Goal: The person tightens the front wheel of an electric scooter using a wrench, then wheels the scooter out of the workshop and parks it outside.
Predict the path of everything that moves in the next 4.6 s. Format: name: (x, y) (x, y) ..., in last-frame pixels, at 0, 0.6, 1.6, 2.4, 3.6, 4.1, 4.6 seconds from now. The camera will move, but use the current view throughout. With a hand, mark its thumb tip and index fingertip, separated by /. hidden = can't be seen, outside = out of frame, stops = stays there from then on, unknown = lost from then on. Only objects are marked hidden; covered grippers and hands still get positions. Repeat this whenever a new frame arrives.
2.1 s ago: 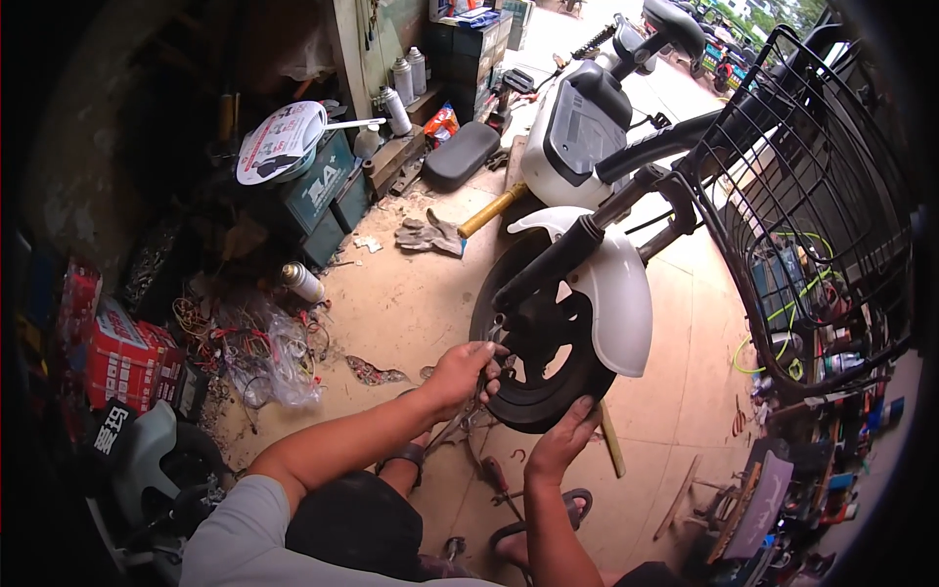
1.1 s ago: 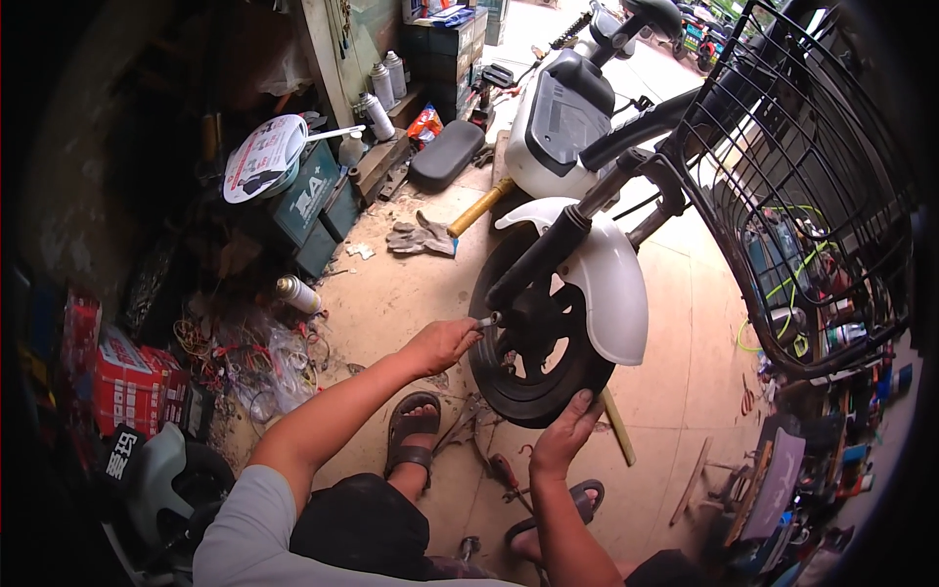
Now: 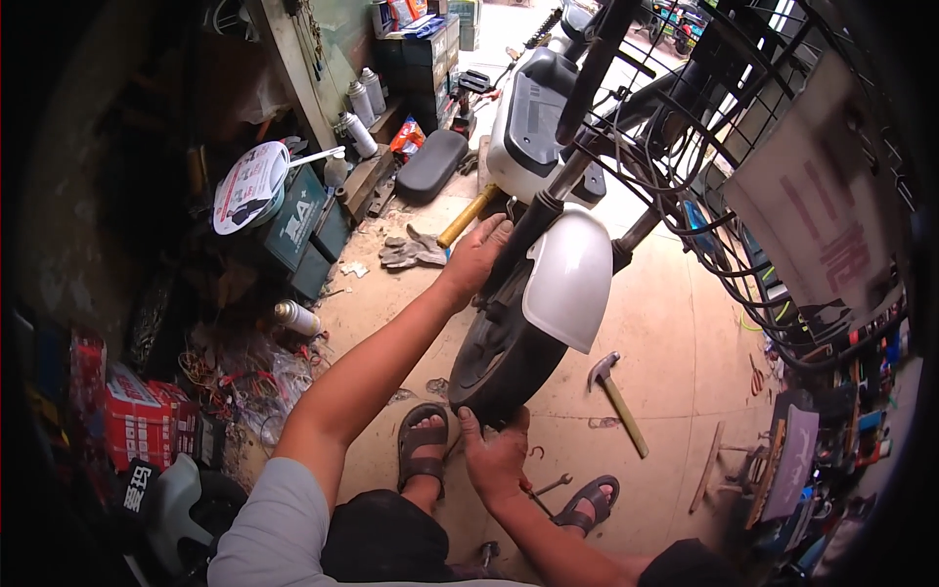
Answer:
white electric scooter with wire basket: (572, 261) (544, 255) (544, 253) (557, 254) (572, 254) (577, 253) (582, 252)
metal locking pliers: hidden hidden (465, 425) (461, 449) (502, 395) (501, 405) (525, 410)
left hand: (514, 233)/(503, 218) (500, 258)/(495, 239) (504, 247)/(500, 237) (512, 251)/(505, 239) (515, 266)/(506, 238) (518, 267)/(508, 240) (518, 266)/(508, 245)
right hand: (471, 410)/(502, 395) (430, 411)/(458, 389) (458, 445)/(460, 452) (451, 467)/(449, 467) (495, 384)/(499, 387) (507, 384)/(499, 399) (524, 384)/(521, 395)

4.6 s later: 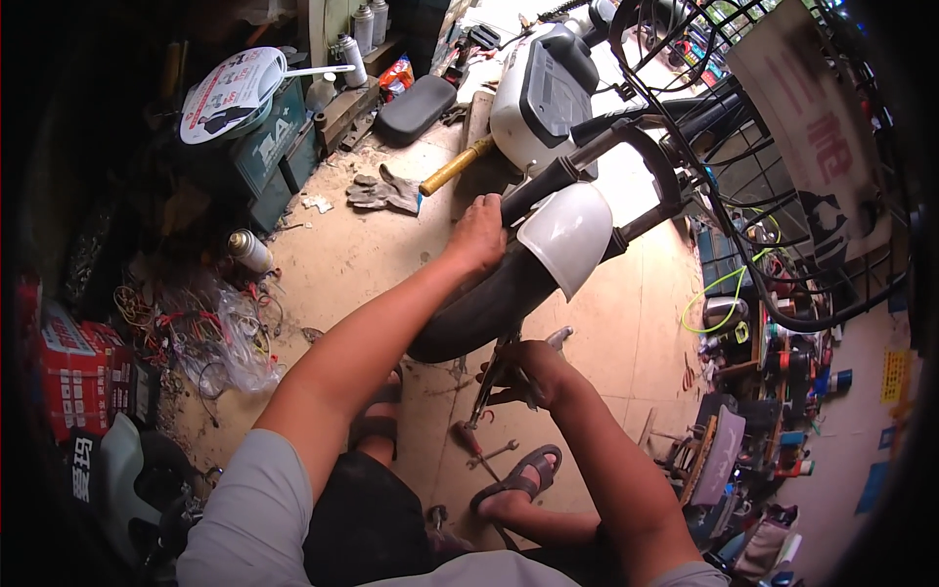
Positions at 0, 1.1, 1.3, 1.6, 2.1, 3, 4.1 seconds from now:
metal ring wrench: hidden hidden hidden hidden (509, 192) (421, 273) (479, 214)
metal locking pliers: (493, 374) (501, 372) (498, 371) (494, 385) (497, 386) (484, 394) (479, 404)
left hand: (501, 228)/(496, 205) (502, 230)/(496, 205) (500, 229)/(495, 204) (501, 229)/(494, 202) (510, 215)/(502, 197) (437, 283)/(439, 271) (485, 201)/(492, 196)
right hand: (497, 348)/(491, 358) (495, 345)/(488, 349) (491, 353)/(487, 359) (489, 352)/(484, 359) (489, 349)/(488, 356) (486, 348)/(479, 358) (479, 362)/(472, 370)

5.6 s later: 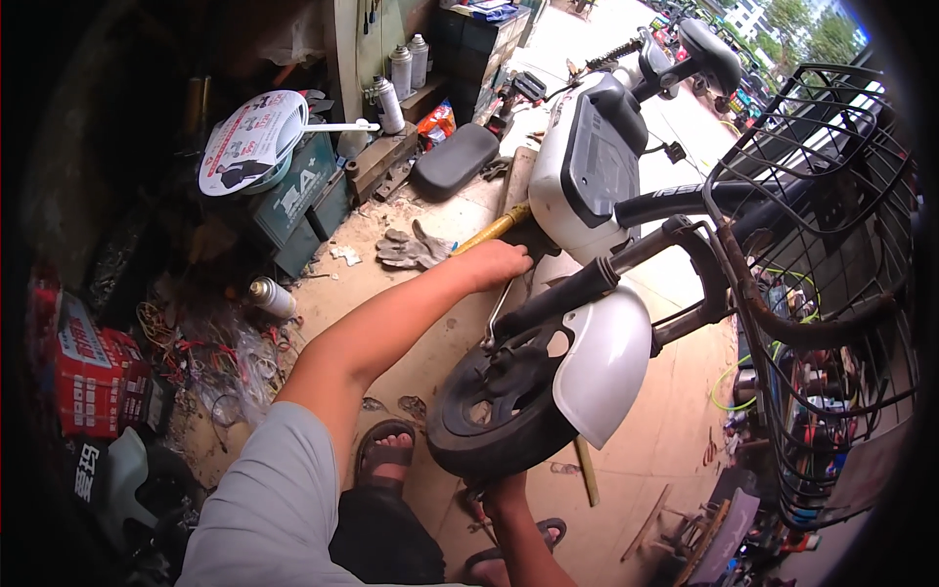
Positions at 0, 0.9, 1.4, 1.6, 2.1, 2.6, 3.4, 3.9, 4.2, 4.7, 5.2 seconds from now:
white electric scooter with wire basket: (610, 330) (600, 333) (611, 341) (601, 315) (592, 314) (600, 320) (628, 334) stops
metal ring wrench: (502, 296) (471, 360) (477, 351) (461, 333) hidden hidden hidden hidden hidden (510, 364) (514, 360)
metal locking pliers: (472, 495) (449, 468) (471, 401) (478, 400) (485, 427) (486, 425) (587, 449) (613, 457) (536, 441) (523, 429) (526, 429)
left hand: (509, 272)/(515, 269) (446, 384)/(463, 369) (485, 438)/(447, 364) (477, 425)/(456, 353) (496, 414)/(443, 361) (493, 410)/(446, 358) (518, 418)/(497, 374) (518, 428)/(494, 387) (508, 428)/(491, 386) (522, 431)/(479, 386) (526, 439)/(485, 394)
right hand: (478, 452)/(482, 447) (473, 422)/(465, 420) (448, 387)/(440, 404) (470, 399)/(453, 415) (497, 426)/(484, 423) (477, 436)/(470, 426) (555, 467)/(576, 438) (601, 478)/(610, 441) (513, 450)/(514, 445) (512, 431)/(507, 432) (513, 429)/(508, 433)

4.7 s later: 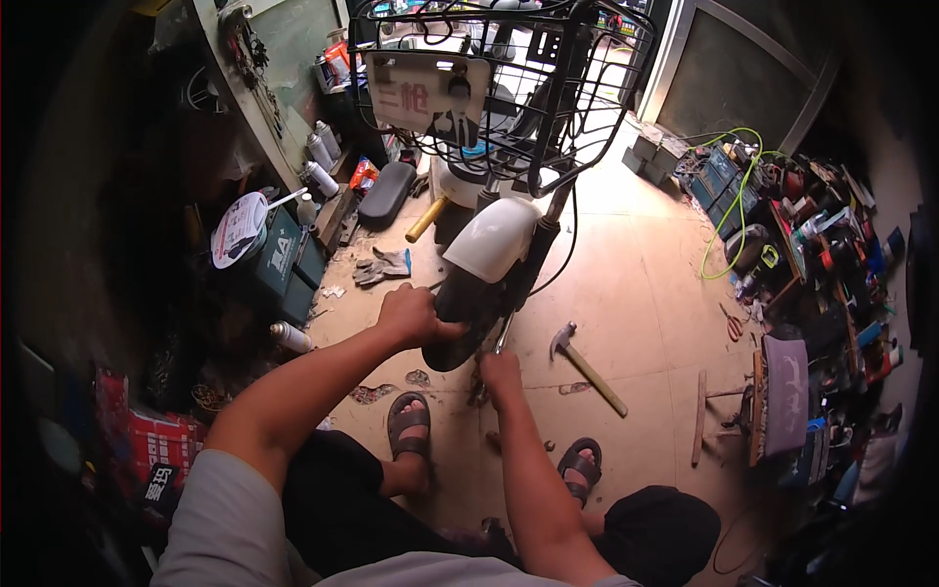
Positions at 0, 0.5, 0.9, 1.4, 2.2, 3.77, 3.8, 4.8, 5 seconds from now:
metal ring wrench: (433, 288) (436, 285) (433, 283) (438, 282) (438, 282) (444, 289) (445, 288) (469, 300) (473, 289)
metal locking pliers: (494, 352) (498, 351) (500, 348) (501, 357) (497, 356) (508, 361) (510, 361) (519, 404) (516, 404)
left hand: (463, 332)/(426, 316) (470, 338)/(433, 321) (470, 334)/(436, 315) (471, 335)/(437, 315) (470, 335)/(436, 315) (436, 310)/(423, 317) (437, 309)/(424, 317) (459, 303)/(463, 300) (464, 282)/(464, 281)
right hand: (484, 355)/(485, 360) (486, 354)/(486, 361) (488, 351)/(480, 355) (485, 357)/(481, 362) (483, 352)/(483, 358) (484, 378)/(487, 380) (487, 379)/(490, 380) (510, 387)/(507, 390) (508, 388)/(507, 393)

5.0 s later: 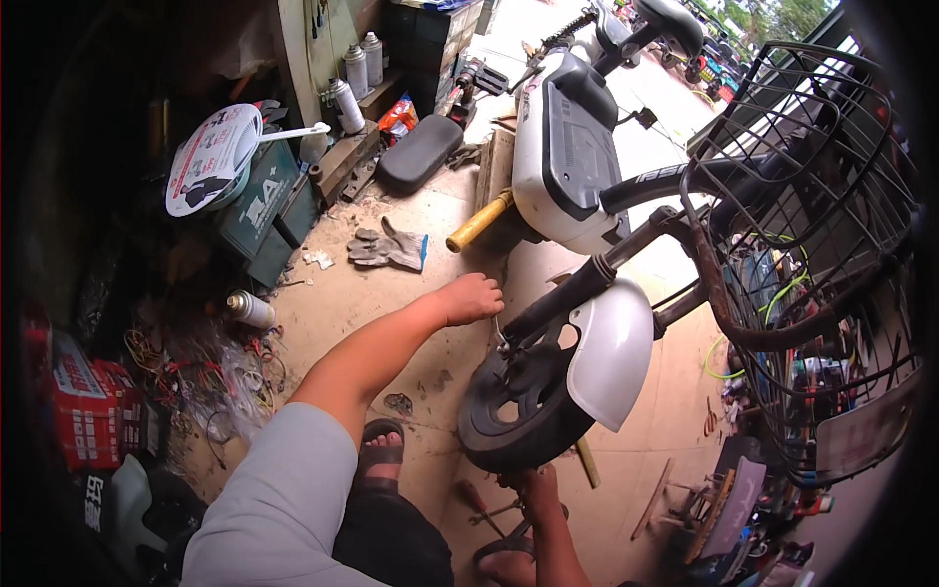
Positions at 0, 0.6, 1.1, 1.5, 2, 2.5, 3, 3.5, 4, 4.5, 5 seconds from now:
metal ring wrench: (496, 321) (552, 277) (460, 375) (483, 324) (455, 347) (415, 378) (462, 390) (459, 369) (486, 346) (475, 356) (448, 344)
metal locking pliers: (516, 483) (508, 479) (501, 475) (496, 483) (495, 480) (493, 473) (494, 474) (501, 461) (510, 446) (506, 425) (511, 435)
left hand: (488, 308)/(488, 307) (527, 299)/(524, 298) (439, 414)/(440, 418) (479, 318)/(480, 317) (486, 347)/(484, 344) (394, 376)/(404, 383) (454, 407)/(446, 409) (457, 390)/(433, 403) (473, 364)/(450, 376) (458, 381)/(437, 387) (435, 375)/(437, 367)
right hand: (513, 463)/(508, 465) (506, 453)/(499, 460) (509, 441)/(500, 454) (499, 447)/(492, 457) (497, 448)/(492, 449) (500, 441)/(491, 446) (500, 440)/(491, 448) (493, 441)/(490, 447) (489, 441)/(485, 443) (483, 439)/(482, 443) (489, 447)/(486, 445)

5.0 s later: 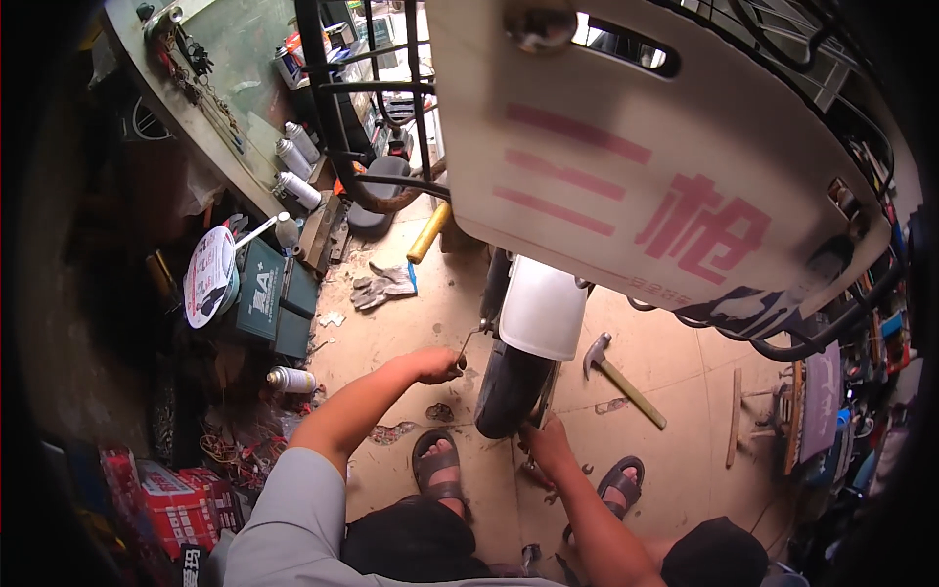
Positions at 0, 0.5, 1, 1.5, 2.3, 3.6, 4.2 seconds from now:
metal ring wrench: (465, 346) (487, 336) (482, 336) (455, 344) (478, 300) (475, 349) (465, 344)
metal locking pliers: (541, 405) (552, 406) (562, 396) (558, 399) (557, 398) (543, 443) (541, 440)
left hand: (464, 377)/(465, 370) (479, 362)/(485, 360) (480, 352)/(485, 344) (460, 363)/(455, 360) (467, 299)/(457, 303) (468, 352)/(466, 351) (460, 352)/(466, 362)
right hand: (522, 423)/(523, 422) (530, 433)/(534, 426) (535, 434)/(540, 422) (537, 427)/(538, 421) (534, 423)/(535, 420) (539, 412)/(533, 424) (534, 414)/(531, 422)

